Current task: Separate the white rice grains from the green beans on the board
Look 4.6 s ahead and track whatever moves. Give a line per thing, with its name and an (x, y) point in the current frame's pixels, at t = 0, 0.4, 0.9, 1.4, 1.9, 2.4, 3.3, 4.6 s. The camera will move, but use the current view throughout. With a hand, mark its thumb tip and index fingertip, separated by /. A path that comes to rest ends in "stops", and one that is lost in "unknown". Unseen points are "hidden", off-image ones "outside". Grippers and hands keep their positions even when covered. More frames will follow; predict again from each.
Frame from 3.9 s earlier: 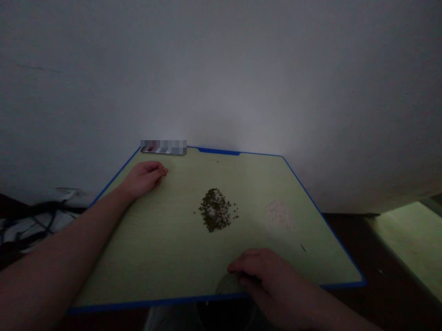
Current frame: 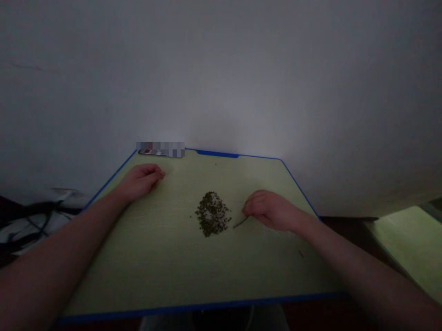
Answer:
clear plastic protractor: (241, 222) (251, 224) (259, 232) (243, 216) (242, 233) (237, 227) (240, 224) (245, 233)
right hand: (250, 212)/(243, 220) (257, 213)/(252, 222) (263, 221)/(260, 233) (254, 212)/(246, 218) (254, 239)/(240, 229) (248, 220)/(240, 228) (250, 222)/(242, 227) (257, 234)/(249, 239)

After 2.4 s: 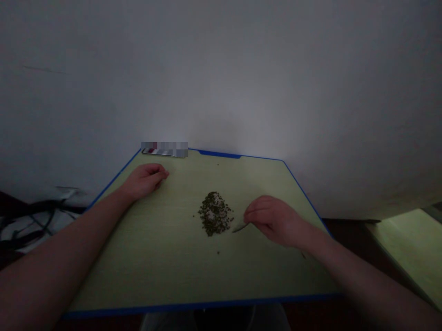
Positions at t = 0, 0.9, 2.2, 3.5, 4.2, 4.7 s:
clear plastic protractor: (240, 227) (244, 224) (248, 233) (240, 238) (247, 248) (236, 242)
right hand: (251, 220)/(243, 228) (253, 222)/(245, 227) (260, 234)/(252, 239) (252, 240)/(245, 245) (263, 247)/(252, 249) (244, 244)/(241, 245)

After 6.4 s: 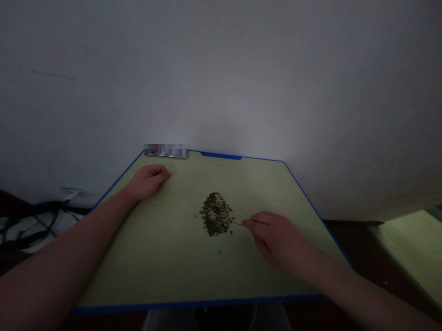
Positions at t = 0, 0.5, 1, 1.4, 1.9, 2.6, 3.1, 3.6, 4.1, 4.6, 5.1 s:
clear plastic protractor: (239, 223) (239, 238) (229, 249) (231, 236) (219, 237) (211, 236) (187, 254) (226, 237) (207, 260) (211, 278) (227, 288)
right hand: (256, 234)/(240, 226) (254, 247)/(238, 244) (248, 262)/(231, 258) (245, 246)/(232, 244) (237, 246)/(223, 244) (228, 245)/(215, 246) (207, 254)/(192, 257) (243, 246)/(228, 247) (218, 253)/(203, 256) (221, 265)/(201, 273) (243, 282)/(230, 289)

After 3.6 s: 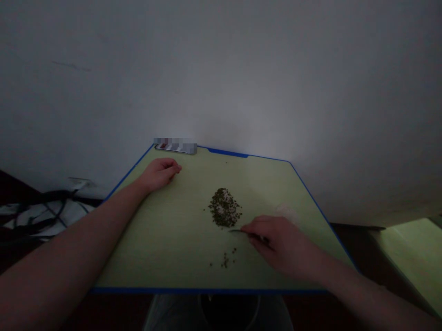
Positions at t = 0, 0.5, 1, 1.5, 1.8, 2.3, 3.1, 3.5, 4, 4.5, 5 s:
clear plastic protractor: (236, 230) (218, 250) (222, 268) (237, 278) (238, 278) (265, 229) (250, 206) (251, 209) (257, 196) (255, 194) (283, 207)
right hand: (253, 239)/(238, 240) (228, 245)/(214, 246) (232, 256)/(212, 262) (252, 273)/(240, 279) (256, 280)/(246, 287) (278, 229)/(266, 223) (262, 203)/(251, 205) (264, 205)/(254, 207) (268, 204)/(260, 195) (263, 203)/(256, 193) (289, 214)/(284, 210)

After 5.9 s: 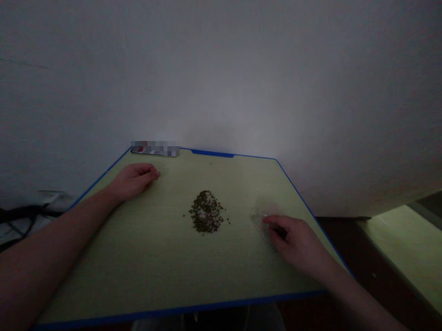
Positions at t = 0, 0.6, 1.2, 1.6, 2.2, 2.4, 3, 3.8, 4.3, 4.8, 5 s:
clear plastic protractor: (260, 221) (308, 230) (259, 215) (235, 220) (230, 224) (241, 218) (213, 204) (210, 199) (230, 189) (216, 213) (217, 189)
right hand: (272, 229)/(260, 223) (318, 226)/(312, 229) (273, 222)/(263, 223) (251, 225)/(239, 226) (246, 233)/(235, 231) (251, 225)/(241, 221) (221, 214)/(214, 202) (216, 208)/(208, 196) (237, 195)/(230, 185) (231, 219)/(221, 220) (226, 193)/(223, 196)

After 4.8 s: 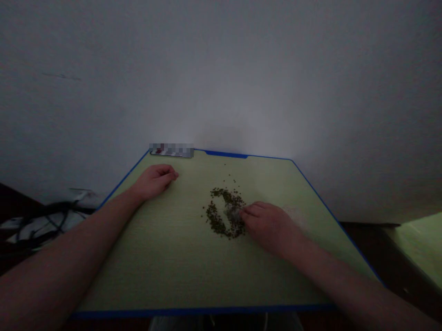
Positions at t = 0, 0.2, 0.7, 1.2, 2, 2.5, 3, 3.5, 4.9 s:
clear plastic protractor: (234, 214) (234, 190) (223, 167) (225, 182) (286, 213) (274, 223) (266, 235) (258, 235) (263, 236)
right hand: (250, 222)/(239, 222) (244, 195)/(240, 198) (228, 174)/(226, 167) (235, 182)/(233, 188) (298, 220)/(291, 224) (287, 228)/(285, 238) (283, 236)/(275, 240) (274, 235)/(267, 240) (276, 242)/(267, 246)

